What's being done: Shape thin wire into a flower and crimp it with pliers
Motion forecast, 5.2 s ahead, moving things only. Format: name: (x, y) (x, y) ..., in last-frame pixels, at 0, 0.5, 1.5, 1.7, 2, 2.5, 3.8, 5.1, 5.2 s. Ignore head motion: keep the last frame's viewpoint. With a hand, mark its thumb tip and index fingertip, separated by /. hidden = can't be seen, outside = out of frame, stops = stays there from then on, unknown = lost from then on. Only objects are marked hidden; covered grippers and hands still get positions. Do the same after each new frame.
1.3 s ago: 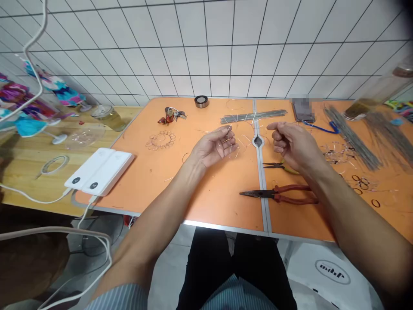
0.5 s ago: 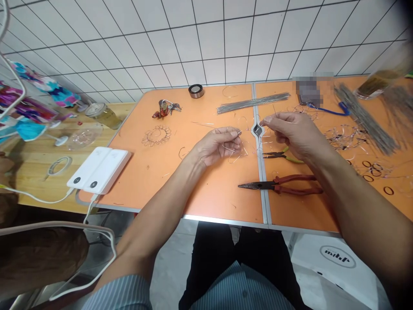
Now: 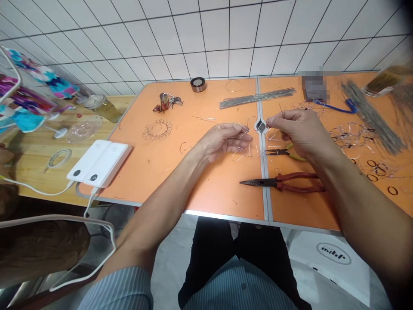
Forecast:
thin wire strand: (259, 126) (262, 126) (261, 124) (260, 125) (258, 126) (255, 129) (249, 140) stops
left hand: (246, 124)/(246, 131) (247, 132)/(248, 130) (247, 127)/(246, 129) (248, 125)/(245, 132) (247, 129)/(242, 135) (246, 132)/(241, 138) (247, 143)/(244, 146) stops
right hand: (263, 120)/(271, 130) (266, 119)/(274, 128) (261, 118)/(271, 129) (260, 119)/(270, 129) (260, 120)/(267, 129) (257, 124)/(266, 131) (252, 145)/(256, 144) (249, 147)/(252, 145) (248, 147)/(252, 145)

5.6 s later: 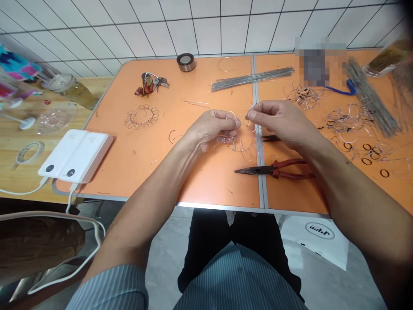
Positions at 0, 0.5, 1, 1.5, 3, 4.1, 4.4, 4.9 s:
thin wire strand: (245, 118) (259, 103) (261, 99) (252, 105) (247, 109) stops
left hand: (245, 123)/(235, 126) (239, 114)/(229, 117) (238, 112)/(229, 115) (240, 113)/(231, 116) (245, 116)/(233, 121) stops
right hand: (243, 116)/(250, 123) (270, 94)/(263, 96) (278, 90)/(272, 81) (257, 99)/(260, 97) (251, 103)/(246, 109) stops

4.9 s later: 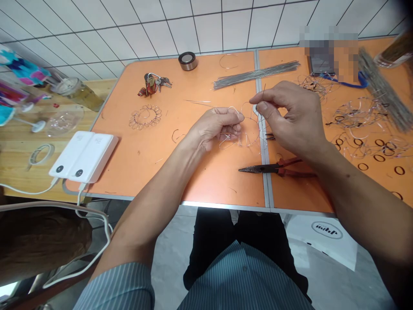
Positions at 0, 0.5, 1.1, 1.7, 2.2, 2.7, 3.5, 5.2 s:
left hand: (248, 115)/(239, 120) (247, 116)/(239, 120) (247, 117)/(239, 121) (241, 110)/(234, 116) (243, 107)/(232, 112) (243, 105)/(236, 112) (242, 108)/(233, 115) (249, 115)/(246, 118)
right hand: (253, 102)/(249, 107) (256, 101)/(246, 105) (253, 102)/(245, 104) (265, 99)/(253, 101) (271, 93)/(258, 99) (263, 102)/(252, 98) (261, 107)/(249, 111) (260, 103)/(251, 108)

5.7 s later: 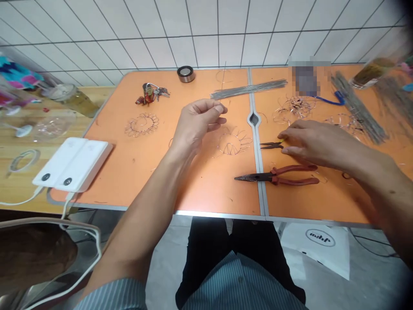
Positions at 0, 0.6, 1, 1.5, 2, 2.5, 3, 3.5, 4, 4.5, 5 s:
thin wire strand: (223, 88) (213, 97) (222, 102) (226, 108) (228, 111) (230, 116) (233, 126) (235, 128) (239, 123) (243, 115) (242, 112)
small yellow-handled pliers: (280, 146) (286, 135) (258, 129) (256, 131) (256, 133) (257, 134) (256, 135) (258, 134) (265, 129) (265, 126) (265, 123)
left hand: (227, 106)/(220, 110) (228, 107)/(221, 113) (234, 115)/(226, 121) (235, 122)/(229, 124) (238, 123)/(230, 126) (239, 124)/(231, 127) (238, 126)/(232, 128) (240, 125)/(233, 128) (243, 111)/(244, 114) (245, 113)/(245, 123) (238, 115)/(244, 121)
right hand: (284, 145)/(281, 141) (282, 144)/(296, 141) (250, 133)/(253, 136) (249, 134)/(252, 137) (248, 135)/(252, 142) (249, 137)/(255, 144) (249, 137)/(260, 145) (249, 135)/(267, 145) (251, 130)/(268, 148) (256, 125)/(267, 148) (254, 121)/(261, 141)

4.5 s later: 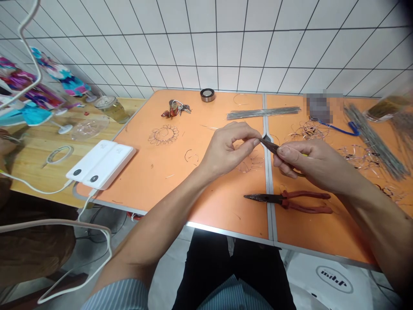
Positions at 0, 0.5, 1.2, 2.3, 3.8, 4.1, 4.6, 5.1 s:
left hand: (263, 138)/(261, 147) (256, 138)/(260, 144) (250, 137)/(258, 142) (264, 140)/(258, 142) (251, 144)/(253, 145) (251, 145)/(253, 148) (259, 138)/(254, 141) (261, 138)/(254, 140)
right hand: (272, 150)/(281, 171) (270, 146)/(275, 163) (270, 147)/(274, 162) (270, 144)/(267, 166) (265, 147)/(270, 169) (267, 151)/(277, 169) stops

